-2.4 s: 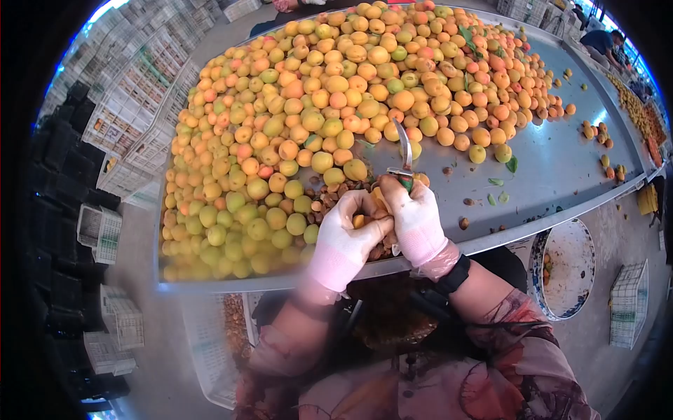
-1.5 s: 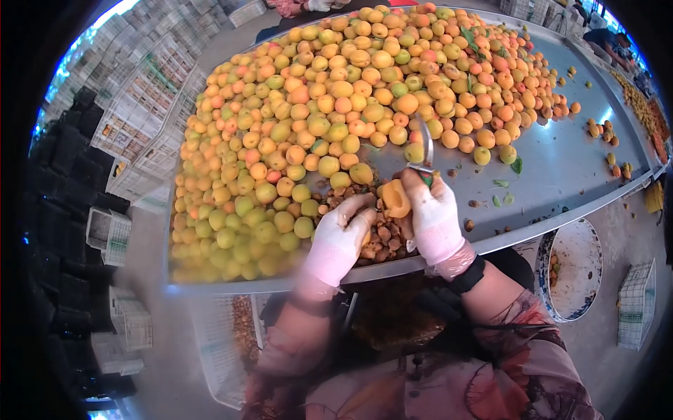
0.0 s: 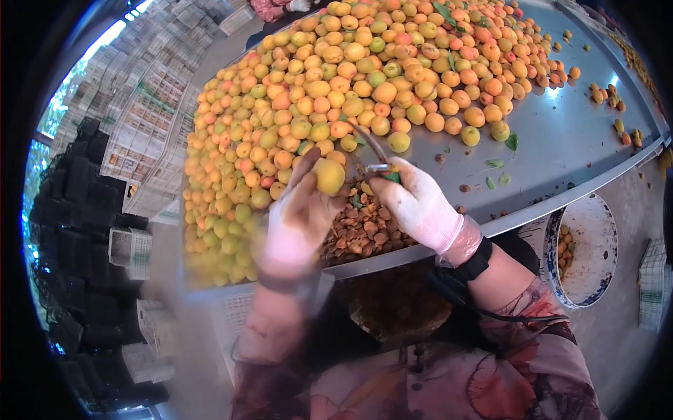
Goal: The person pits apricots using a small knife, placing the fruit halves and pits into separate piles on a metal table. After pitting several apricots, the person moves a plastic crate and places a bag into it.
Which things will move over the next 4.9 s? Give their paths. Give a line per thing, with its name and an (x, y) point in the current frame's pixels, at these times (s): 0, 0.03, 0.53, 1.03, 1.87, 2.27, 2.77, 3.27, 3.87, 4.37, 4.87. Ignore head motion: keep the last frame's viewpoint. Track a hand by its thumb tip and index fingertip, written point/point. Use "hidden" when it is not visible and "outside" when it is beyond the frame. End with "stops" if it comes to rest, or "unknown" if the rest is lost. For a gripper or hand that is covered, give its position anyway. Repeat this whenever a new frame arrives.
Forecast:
curved knife with green handle: (382, 164) (378, 169) (359, 195) (358, 197) (355, 201) (363, 194) (355, 207) (358, 211) (354, 210) (350, 213) (354, 196)
yellow-green apricot: (329, 175) (328, 182) (340, 200) hidden hidden (322, 194) (330, 197) (331, 205) (331, 199) (331, 199) (294, 193)
left hand: (313, 180)/(325, 156) (302, 181)/(321, 159) (319, 199)/(337, 182) (329, 237)/(324, 223) (324, 208)/(334, 195) (309, 217)/(322, 205) (315, 207)/(331, 176) (339, 222)/(312, 172) (326, 206)/(330, 183) (335, 208)/(332, 191) (263, 201)/(284, 179)
right hand: (379, 181)/(377, 177) (374, 187)/(374, 183) (361, 215)/(368, 205) (360, 241)/(365, 238) (356, 235)/(354, 245) (363, 218)/(362, 197) (359, 228)/(363, 212) (368, 231)/(374, 214) (353, 235)/(361, 219) (351, 234)/(363, 220) (353, 223)/(358, 211)

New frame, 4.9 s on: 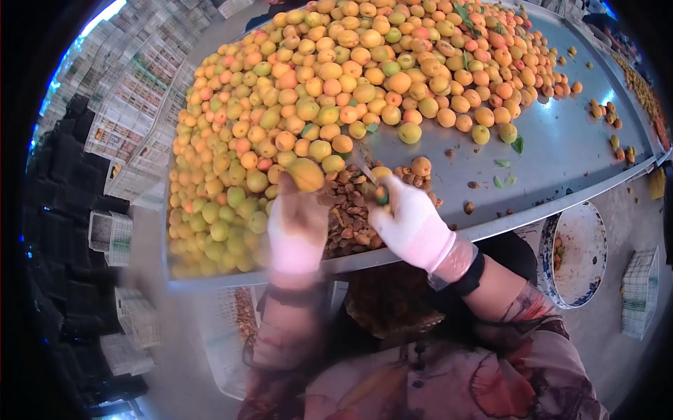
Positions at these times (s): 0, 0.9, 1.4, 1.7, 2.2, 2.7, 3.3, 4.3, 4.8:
curved knife with green handle: (373, 182) (364, 195) (344, 229) (331, 251) (398, 185) (378, 231) (419, 145) (437, 135) (429, 142)
yellow-green apricot: (305, 174) hidden hidden hidden (327, 214) (329, 217) (364, 220) (364, 213) (364, 219)
left hand: (272, 180)/(296, 158) (371, 225)/(355, 191) (374, 219)/(369, 201) (395, 241)/(389, 217) (296, 185)/(332, 199) (304, 185)/(336, 192) (361, 207)/(351, 187) (373, 207)/(356, 191) (372, 212)/(358, 190)
right hand: (372, 210)/(376, 199) (351, 214)/(370, 201) (356, 225)/(375, 211) (356, 259)/(365, 235) (375, 202)/(370, 201) (358, 247)/(354, 240) (380, 155)/(374, 157) (421, 124)/(411, 147) (405, 141)/(393, 169)

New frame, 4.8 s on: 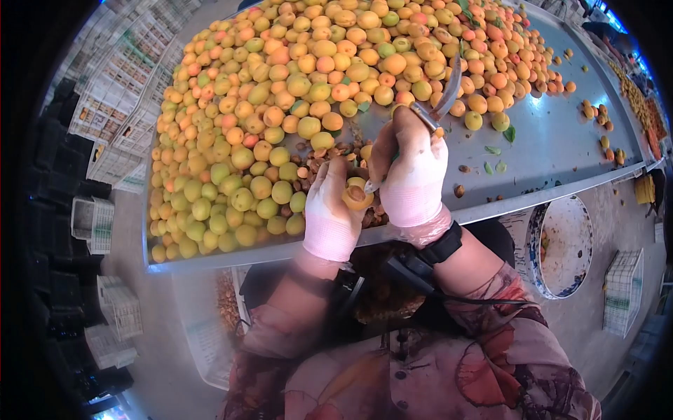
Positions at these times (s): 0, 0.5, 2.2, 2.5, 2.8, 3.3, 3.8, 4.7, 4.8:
curved knife with green handle: (431, 115) (414, 118) (385, 156) (423, 91) (432, 32) (416, 55) (468, 74) (387, 153) (383, 152)
yellow-green apricot: (356, 194) (349, 197) (359, 258) hidden hidden hidden hidden hidden hidden
small yellow apricot: (368, 152) (368, 152) (368, 152) (368, 152) (368, 152) (368, 152) (368, 152) (357, 156) (356, 158)
left hand: (365, 188)/(351, 164) (359, 190)/(342, 171) (381, 243)/(379, 250) (402, 273)/(409, 254) (389, 234)/(398, 215) (395, 225)/(404, 211) (363, 182)/(367, 180) (359, 166)/(358, 137) (355, 167)/(358, 143)
right hand: (406, 113)/(392, 141) (381, 116)/(378, 139) (371, 165)/(369, 160) (415, 98)/(423, 90) (427, 41)/(437, 35) (415, 64)/(423, 58) (455, 83)/(458, 83) (384, 173)/(393, 166) (381, 174)/(389, 164)

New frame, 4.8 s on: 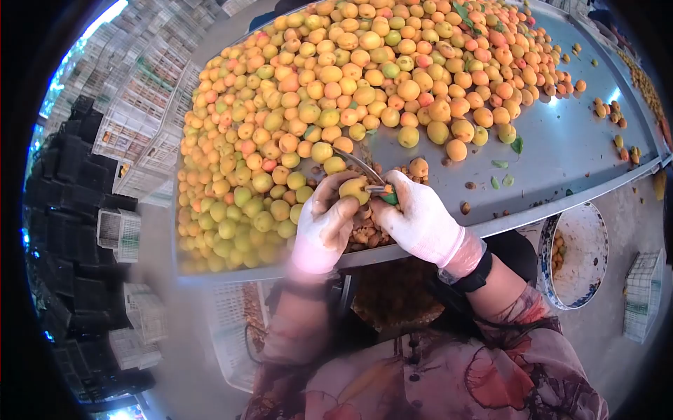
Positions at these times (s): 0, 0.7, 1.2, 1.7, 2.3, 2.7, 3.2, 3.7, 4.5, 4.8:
curved knife with green handle: (380, 184) (368, 188) (363, 184) (362, 194) (363, 192) (356, 193) (347, 200) (360, 166) (338, 219) (347, 193)
small yellow apricot: (354, 190) (346, 197) (329, 189) (336, 191) (336, 182) (336, 182) (308, 180) (347, 196) hidden hidden
left hand: (351, 201)/(358, 175) (352, 205)/(351, 187) (315, 194)/(331, 169) (330, 194)/(338, 172) (317, 185)/(332, 167) (344, 192)/(336, 171) (289, 180)/(311, 160) (342, 195)/(340, 180) (349, 211)/(358, 212) (351, 203)/(356, 201)
right hand: (377, 204)/(386, 193) (368, 206)/(377, 191) (360, 207)/(360, 199) (366, 211)/(371, 193) (367, 215)/(377, 198) (359, 215)/(370, 199) (356, 217)/(366, 203) (352, 186)/(359, 172) (346, 229)/(353, 208) (339, 214)/(350, 196)

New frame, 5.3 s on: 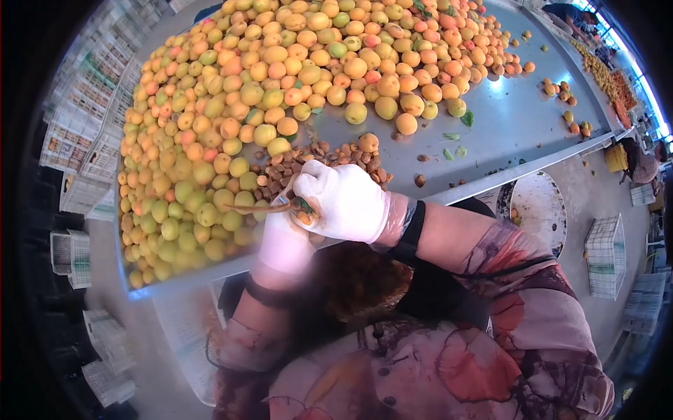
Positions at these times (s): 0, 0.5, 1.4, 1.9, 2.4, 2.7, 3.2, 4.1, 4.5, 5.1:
curved knife with green handle: (290, 206) (301, 190) (351, 131) (359, 89) (357, 97) (361, 99) (303, 137) (345, 101) (411, 96) (339, 124)
small yellow apricot: hidden hidden (286, 188) (312, 192) (315, 200) (320, 201) (323, 214) (330, 242) hidden hidden
large orange apricot: (411, 104) (411, 104) (411, 104) (411, 104) (411, 104) (411, 104) (411, 104) (411, 104) (379, 120) (319, 154)
left hand: (298, 190)/(303, 178) (310, 192)/(314, 177) (300, 186)/(286, 168) (298, 168)/(314, 173) (299, 175)/(301, 176) (311, 185)/(304, 177) (312, 178)/(317, 172) (336, 217)/(346, 220) (340, 208)/(349, 200) (316, 168)/(311, 146)
right hand: (297, 218)/(305, 195) (290, 198)/(296, 180) (329, 151)/(316, 165) (331, 95)/(320, 117) (329, 103)/(328, 122) (342, 103)/(337, 127) (279, 152)/(276, 150) (339, 109)/(346, 108) (404, 106)/(418, 99) (331, 144)/(325, 150)

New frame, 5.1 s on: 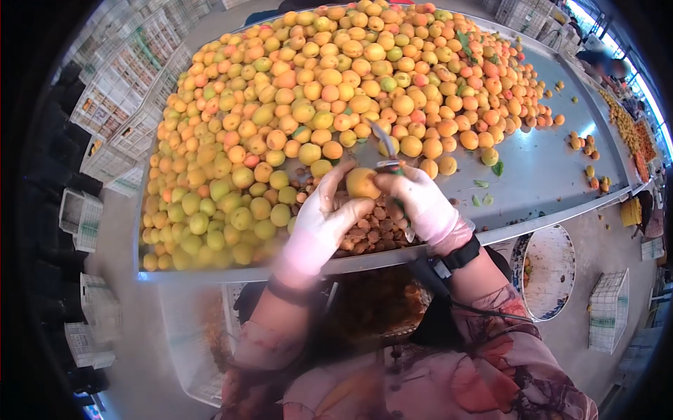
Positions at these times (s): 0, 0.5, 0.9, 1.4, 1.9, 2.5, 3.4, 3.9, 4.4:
curved knife with green handle: (391, 162) (435, 148) (418, 159) (438, 139) (551, 186) (599, 236) (580, 205) (367, 173) (364, 183)
large orange apricot: (363, 184) (334, 180) (335, 180) (331, 184) (338, 191) (348, 197) (344, 198) (325, 182) (337, 186)
thin twig: hidden hidden hidden hidden (492, 214) (553, 252) hidden hidden hidden
left hand: (367, 199)/(362, 176) (327, 173)/(331, 163) (330, 172)/(333, 164) (319, 173)/(330, 165) (325, 180)/(339, 171) (338, 188)/(350, 182) (309, 181)/(344, 183) (315, 184)/(326, 159) (333, 186)/(340, 171)
right hand: (382, 179)/(373, 182) (431, 158)/(432, 145) (432, 167)/(423, 161) (428, 157)/(429, 152) (517, 204)/(515, 192) (578, 238)/(580, 231) (566, 211)/(557, 204) (360, 199)/(362, 187) (361, 205)/(367, 193)

